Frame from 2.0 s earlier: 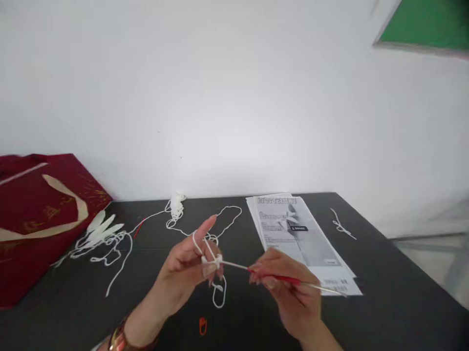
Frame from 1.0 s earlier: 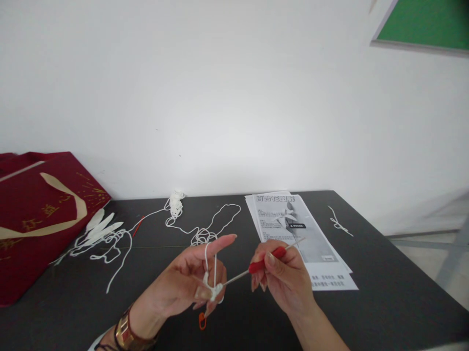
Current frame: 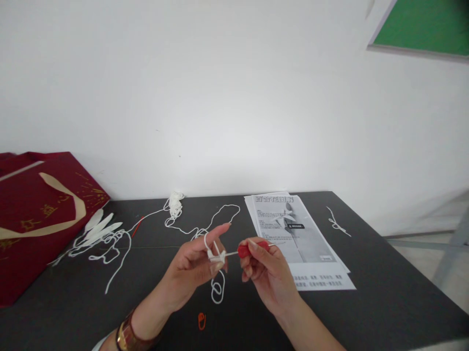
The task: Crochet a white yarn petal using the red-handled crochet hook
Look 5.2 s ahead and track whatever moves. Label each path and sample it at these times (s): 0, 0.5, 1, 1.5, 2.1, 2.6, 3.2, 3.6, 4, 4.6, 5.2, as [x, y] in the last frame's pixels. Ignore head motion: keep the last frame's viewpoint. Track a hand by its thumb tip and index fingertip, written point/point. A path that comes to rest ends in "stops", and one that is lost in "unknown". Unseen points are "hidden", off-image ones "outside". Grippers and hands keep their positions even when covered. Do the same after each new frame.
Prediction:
red-handled crochet hook: [253, 249] [253, 247] [253, 242] [254, 243] [250, 241] [248, 242] [255, 242] [260, 244] [263, 244] [261, 284] [264, 248]
white crocheted yarn petal: [218, 257] [220, 252] [221, 260] [221, 256] [224, 252] [224, 249] [223, 255] [223, 252] stops
left hand: [221, 261]/[226, 224] [222, 251]/[226, 228] [225, 252]/[218, 218] [225, 259]/[227, 223] [224, 246]/[214, 216] [223, 244]/[210, 217] [225, 247]/[222, 217] [223, 247]/[211, 212] [222, 246]/[213, 217] [220, 244]/[204, 213] [222, 246]/[202, 211]
right hand: [250, 240]/[243, 245] [253, 239]/[244, 243] [252, 236]/[244, 237] [252, 237]/[246, 240] [249, 235]/[241, 238] [247, 236]/[239, 237] [253, 236]/[245, 241] [258, 237]/[250, 241] [261, 238]/[253, 241] [247, 277]/[237, 263] [261, 241]/[253, 246]

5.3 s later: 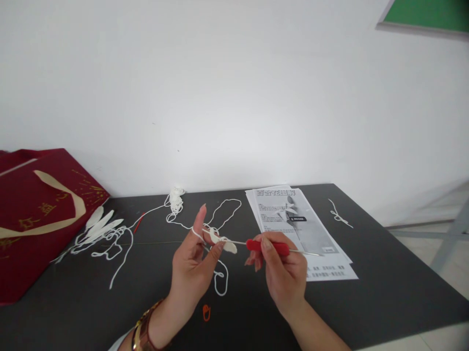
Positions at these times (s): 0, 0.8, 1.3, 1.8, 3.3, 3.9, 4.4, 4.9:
red-handled crochet hook: [267, 248] [276, 262] [274, 240] [276, 242] [252, 240] [253, 245] [249, 242] [255, 241]
white crocheted yarn petal: [224, 243] [230, 252] [230, 256] [234, 273] [235, 252] [239, 256] [238, 254] [240, 269]
left hand: [223, 241]/[202, 207] [230, 244]/[216, 211] [230, 248]/[220, 213] [239, 265]/[235, 221] [231, 244]/[207, 207] [233, 252]/[228, 210] [232, 253]/[225, 207] [232, 270]/[231, 215]
right hand: [264, 237]/[256, 240] [263, 262]/[261, 259] [271, 228]/[265, 237] [271, 223]/[272, 243] [242, 238]/[240, 237] [238, 252]/[240, 245] [240, 242]/[235, 243] [251, 235]/[254, 243]

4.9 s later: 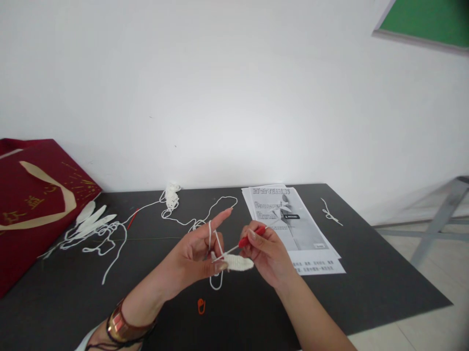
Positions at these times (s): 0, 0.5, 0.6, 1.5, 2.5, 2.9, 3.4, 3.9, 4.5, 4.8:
red-handled crochet hook: [251, 236] [253, 237] [249, 235] [261, 237] [259, 238] [267, 235] [258, 240] [264, 230] [262, 227] [256, 221]
white crocheted yarn petal: [237, 262] [237, 261] [235, 248] [241, 248] [240, 250] [242, 244] [239, 251] [244, 249] [240, 256] [229, 248]
left hand: [229, 263]/[229, 210] [228, 265]/[230, 212] [228, 252]/[220, 203] [228, 250]/[222, 206] [231, 253]/[223, 206] [223, 255]/[221, 203] [229, 257]/[224, 205] [180, 207]/[189, 203] [185, 206]/[192, 204] [197, 204]/[232, 209]
right hand: [248, 230]/[250, 238] [250, 233]/[248, 239] [245, 233]/[240, 235] [241, 242]/[245, 239] [236, 247]/[241, 244] [247, 238]/[251, 235] [234, 248]/[239, 244] [248, 237]/[249, 236] [239, 244]/[241, 238] [231, 235]/[234, 230]

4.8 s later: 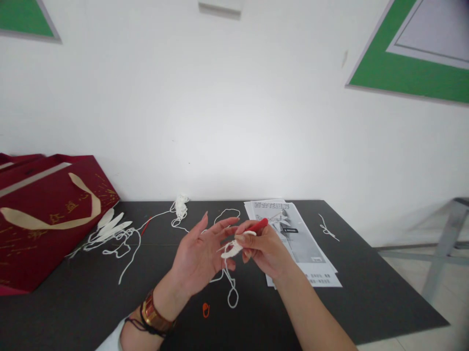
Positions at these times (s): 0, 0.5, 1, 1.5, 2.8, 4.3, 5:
red-handled crochet hook: [256, 227] [254, 227] [258, 227] [252, 235] [244, 238] [257, 241] [263, 251]
white crocheted yarn petal: [234, 248] [234, 248] [238, 237] [236, 241] [217, 248] [218, 262] [218, 257]
left hand: [208, 212]/[236, 217] [200, 209]/[213, 205] [219, 213]/[237, 207] [235, 240]/[232, 208] [225, 251]/[229, 215] [215, 259]/[231, 222] [217, 255]/[230, 221]
right hand: [236, 236]/[238, 234] [237, 237]/[238, 234] [242, 231]/[243, 230] [236, 236]/[236, 237] [242, 235]/[240, 237] [257, 235]/[254, 243] [258, 251]/[254, 253]

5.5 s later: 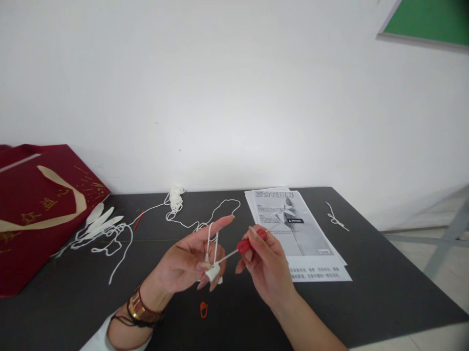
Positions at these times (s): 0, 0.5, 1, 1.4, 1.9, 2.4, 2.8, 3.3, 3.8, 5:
red-handled crochet hook: [251, 241] [251, 242] [260, 246] [267, 252] [268, 289] [261, 308] [267, 278] [244, 284] [248, 276] [264, 277]
white crocheted yarn petal: [212, 271] [210, 275] [211, 276] [211, 275] [213, 261] [212, 249] [212, 252] [210, 243] [211, 239] [207, 243]
left hand: [207, 269]/[230, 219] [205, 271]/[229, 221] [207, 271]/[230, 221] [208, 272]/[230, 222] [214, 260]/[226, 215] [211, 253]/[210, 204] [212, 255]/[213, 204] [209, 242]/[203, 195] [209, 241]/[192, 195] [203, 243]/[192, 193]
right hand: [250, 229]/[248, 239] [250, 230]/[247, 242] [259, 234]/[258, 248] [264, 243]/[260, 255] [253, 279]/[247, 281] [247, 304]/[244, 288] [252, 274]/[249, 268] [236, 287]/[227, 282] [241, 280]/[229, 273] [253, 273]/[242, 267]

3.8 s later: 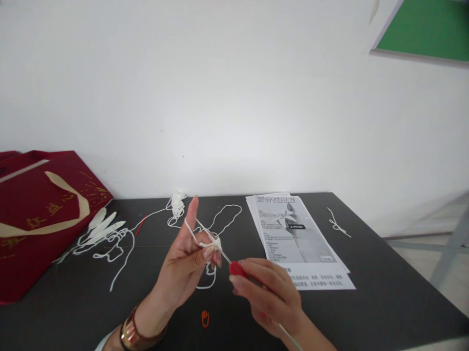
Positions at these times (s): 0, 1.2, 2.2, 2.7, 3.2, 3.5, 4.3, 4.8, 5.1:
red-handled crochet hook: [251, 284] [267, 285] [252, 241] [260, 247] [248, 275] [257, 262] [267, 261] [257, 246] [249, 245]
white crocheted yarn petal: [214, 246] [210, 250] [220, 254] [220, 247] [215, 254] [214, 258] [207, 268] [213, 268] [223, 258]
left hand: [213, 247]/[195, 201] [207, 249]/[196, 200] [218, 256]/[212, 209] [219, 247]/[210, 209] [212, 254]/[225, 216] [209, 259]/[225, 217] [202, 263]/[228, 223] [210, 268]/[222, 223] [223, 264]/[224, 222]
right hand: [244, 288]/[232, 280] [257, 281]/[246, 275] [253, 233]/[245, 237] [257, 243]/[250, 240] [246, 279]/[232, 272] [252, 261]/[246, 257] [266, 262]/[258, 260] [259, 237]/[252, 242] [249, 239]/[243, 240]

